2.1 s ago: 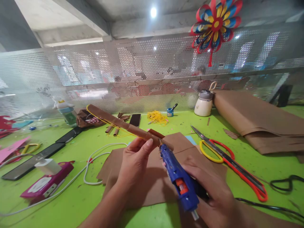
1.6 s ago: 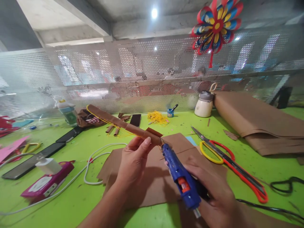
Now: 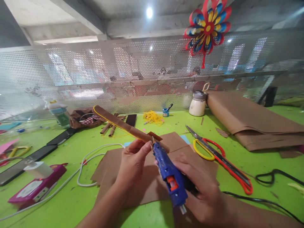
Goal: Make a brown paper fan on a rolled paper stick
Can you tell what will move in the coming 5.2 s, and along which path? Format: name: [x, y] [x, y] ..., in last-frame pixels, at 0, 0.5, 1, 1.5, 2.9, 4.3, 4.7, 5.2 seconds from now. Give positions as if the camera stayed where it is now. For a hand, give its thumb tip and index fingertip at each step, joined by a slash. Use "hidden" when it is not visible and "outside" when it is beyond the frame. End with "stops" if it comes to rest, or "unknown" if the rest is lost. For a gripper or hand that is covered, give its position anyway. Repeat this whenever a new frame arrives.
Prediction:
folded brown paper fan with yellow string: [127, 127] [121, 127] [126, 127] [124, 126] [121, 127] [128, 130] [126, 127] [114, 125]
blue hot glue gun: [169, 174] [169, 170] [170, 171] [171, 170] [170, 167] [186, 142] stops
brown paper sheet: [144, 179] [144, 179] [144, 179] [144, 179] [144, 179] [156, 196] [153, 186] [152, 172]
left hand: [153, 143]/[153, 137] [148, 141]/[150, 136] [154, 145]/[154, 139] [150, 142]/[152, 137] [142, 138]/[144, 133] [139, 137]/[139, 134] [137, 135]/[137, 133] [128, 132]/[127, 130]
right hand: [179, 188]/[171, 168] [178, 186]/[170, 167] [178, 189]/[171, 168] [177, 189]/[171, 169] [179, 183]/[172, 166] [193, 218]/[177, 176] [179, 193]/[168, 160] [172, 168]/[163, 157]

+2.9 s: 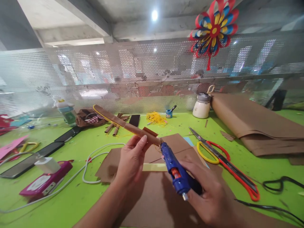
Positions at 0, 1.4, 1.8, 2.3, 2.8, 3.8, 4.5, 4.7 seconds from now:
folded brown paper fan with yellow string: [127, 127] [133, 130] [131, 128] [120, 125] [134, 132] [140, 136] [145, 131] [150, 133]
blue hot glue gun: [175, 168] [190, 145] [190, 145] [190, 145] [190, 145] [178, 158] [184, 156] [184, 156]
brown paper sheet: [150, 199] [159, 199] [156, 188] [155, 173] [150, 167] stops
left hand: [147, 138]/[149, 134] [144, 137]/[143, 135] [142, 136]/[142, 134] [134, 132]/[132, 130] [141, 137]/[139, 135] [145, 142]/[145, 138] [155, 147]/[156, 141] [160, 149]/[159, 144]
right hand: [184, 185]/[176, 167] [197, 222]/[180, 178] [183, 196]/[171, 161] [175, 170]/[166, 159] [163, 158]/[158, 152] [183, 161]/[178, 153] [158, 160]/[157, 156] [161, 157]/[161, 162]

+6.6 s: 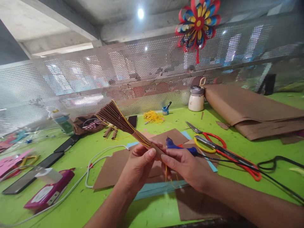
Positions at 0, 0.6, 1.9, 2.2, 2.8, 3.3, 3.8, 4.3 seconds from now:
folded brown paper fan with yellow string: [137, 135] [139, 134] [138, 135] [138, 135] [142, 133] [143, 131] [140, 133] [145, 135]
blue hot glue gun: [177, 148] [177, 148] [177, 148] [177, 148] [177, 148] [177, 148] [173, 151] [186, 131]
left hand: [155, 152]/[158, 147] [153, 150]/[157, 147] [154, 153]/[158, 150] [154, 153]/[156, 151] [155, 155]/[159, 147] [155, 151]/[156, 144] [146, 144]/[149, 140] [149, 143]/[152, 139]
right hand: [162, 157]/[165, 171] [159, 166]/[162, 174] [161, 168]/[160, 173] [161, 170]/[158, 174] [162, 165]/[162, 169] [158, 167]/[158, 168] [183, 155]/[178, 153] [188, 140]/[181, 141]

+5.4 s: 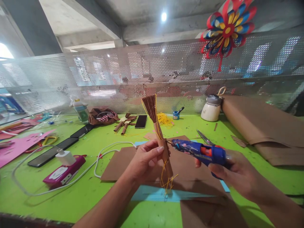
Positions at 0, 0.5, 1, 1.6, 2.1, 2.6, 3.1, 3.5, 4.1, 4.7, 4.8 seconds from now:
folded brown paper fan with yellow string: [159, 136] [159, 135] [158, 135] [158, 135] [158, 135] [158, 135] [158, 135] [155, 134] [151, 132] stops
blue hot glue gun: [201, 152] [203, 152] [205, 152] [208, 152] [209, 151] [208, 151] [208, 151] [211, 151] [182, 150] [189, 152] [189, 152]
left hand: [164, 149]/[166, 144] [165, 150]/[167, 145] [164, 151]/[167, 148] [163, 152]/[166, 148] [164, 152]/[167, 147] [162, 151]/[166, 148] [162, 151]/[166, 146] [160, 150]/[162, 144] [163, 150]/[162, 144] [160, 149]/[160, 140] [160, 149]/[160, 139]
right hand: [207, 166]/[199, 167] [208, 167]/[198, 166] [212, 165]/[203, 171] [217, 165]/[205, 171] [218, 165]/[208, 172] [219, 164]/[210, 173] [219, 164]/[211, 174] [217, 163]/[207, 167] [187, 158]/[184, 151] [170, 172]/[166, 165] [168, 171]/[164, 166]

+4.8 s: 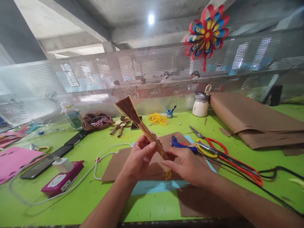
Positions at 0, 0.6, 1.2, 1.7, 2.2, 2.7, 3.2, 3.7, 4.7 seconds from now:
folded brown paper fan with yellow string: [146, 132] [144, 133] [142, 134] [142, 134] [143, 132] [146, 132] [147, 131] [148, 132] [154, 136]
blue hot glue gun: [181, 146] [181, 146] [181, 146] [181, 146] [181, 146] [181, 146] [181, 146] [177, 146] [191, 144]
left hand: [155, 145]/[155, 137] [157, 148]/[159, 143] [156, 149]/[158, 145] [155, 150]/[161, 135] [159, 151]/[162, 141] [160, 148]/[155, 127] [157, 143]/[157, 132] [157, 144]/[156, 137] [157, 143]/[153, 130]
right hand: [164, 164]/[160, 160] [168, 164]/[167, 166] [168, 164]/[167, 165] [169, 165]/[167, 165] [169, 162]/[164, 160] [167, 161]/[165, 161] [173, 146]/[172, 148] [185, 150]/[179, 147] [195, 153]/[188, 150]

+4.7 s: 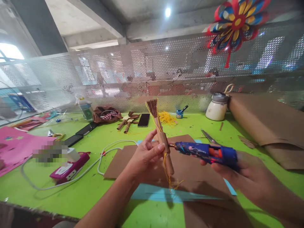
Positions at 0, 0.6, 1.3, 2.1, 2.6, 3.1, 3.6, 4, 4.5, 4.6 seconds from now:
folded brown paper fan with yellow string: [161, 137] [161, 136] [161, 135] [160, 135] [161, 135] [159, 134] [149, 128] [146, 127] stops
blue hot glue gun: [207, 154] [209, 156] [208, 155] [209, 158] [208, 159] [213, 163] [202, 141] [184, 153] [189, 159] [189, 159]
left hand: [165, 146]/[160, 130] [165, 145]/[159, 128] [166, 147]/[160, 128] [165, 144]/[159, 128] [166, 146]/[160, 128] [164, 143]/[159, 128] [161, 141]/[155, 124] stops
right hand: [212, 167]/[202, 160] [213, 167]/[206, 164] [213, 167]/[207, 164] [214, 170]/[211, 166] [213, 172]/[205, 159] [218, 177]/[209, 158] [201, 149]/[198, 140] [188, 160]/[184, 152] [167, 163]/[163, 159] [169, 163]/[164, 161]

